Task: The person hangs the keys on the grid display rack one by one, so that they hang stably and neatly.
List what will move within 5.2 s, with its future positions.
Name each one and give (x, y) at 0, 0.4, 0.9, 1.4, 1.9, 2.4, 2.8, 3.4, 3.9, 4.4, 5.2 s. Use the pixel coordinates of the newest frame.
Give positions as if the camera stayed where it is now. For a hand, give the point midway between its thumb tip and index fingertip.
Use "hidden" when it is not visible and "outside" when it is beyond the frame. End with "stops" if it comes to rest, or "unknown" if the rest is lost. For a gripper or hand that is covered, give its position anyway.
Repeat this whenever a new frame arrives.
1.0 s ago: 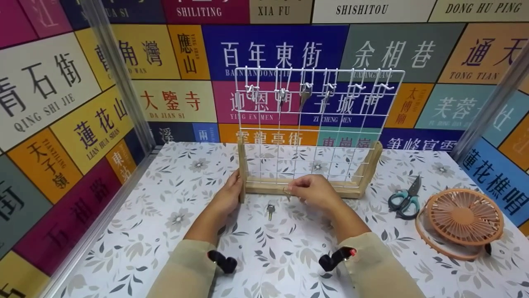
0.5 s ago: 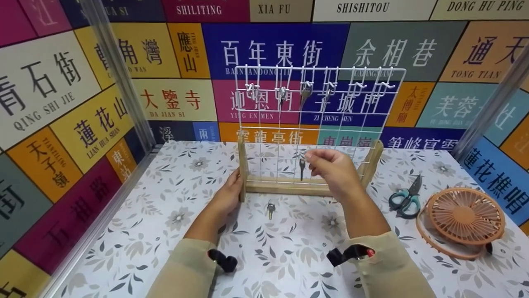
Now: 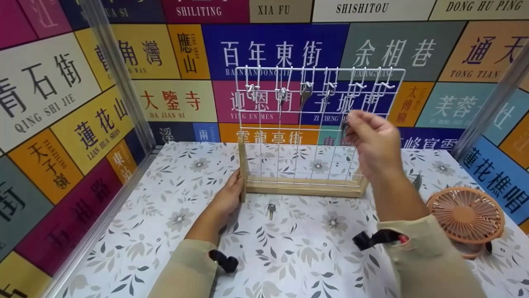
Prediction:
dark-headed metal key: (345, 129) (368, 102) (363, 102) (354, 100) stops
small silver key: (272, 210) (272, 210) (272, 210) (272, 210) (272, 210) (272, 210) (272, 210) (272, 210) (271, 212) (274, 209) (278, 178)
right hand: (352, 111) (376, 85) (376, 84) (358, 110) (322, 147) (288, 176) (277, 188) (279, 198) (277, 202) (279, 196) (285, 169)

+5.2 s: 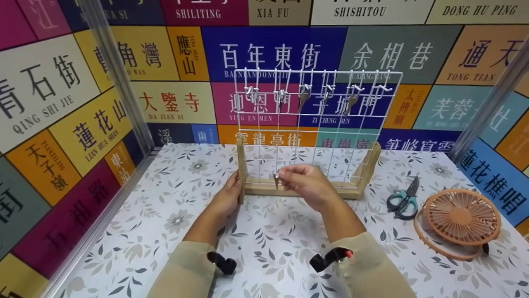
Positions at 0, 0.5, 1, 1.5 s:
small silver key: (277, 180) (317, 159) (384, 116) (389, 104)
right hand: (284, 171) (322, 143) (393, 100) (400, 87)

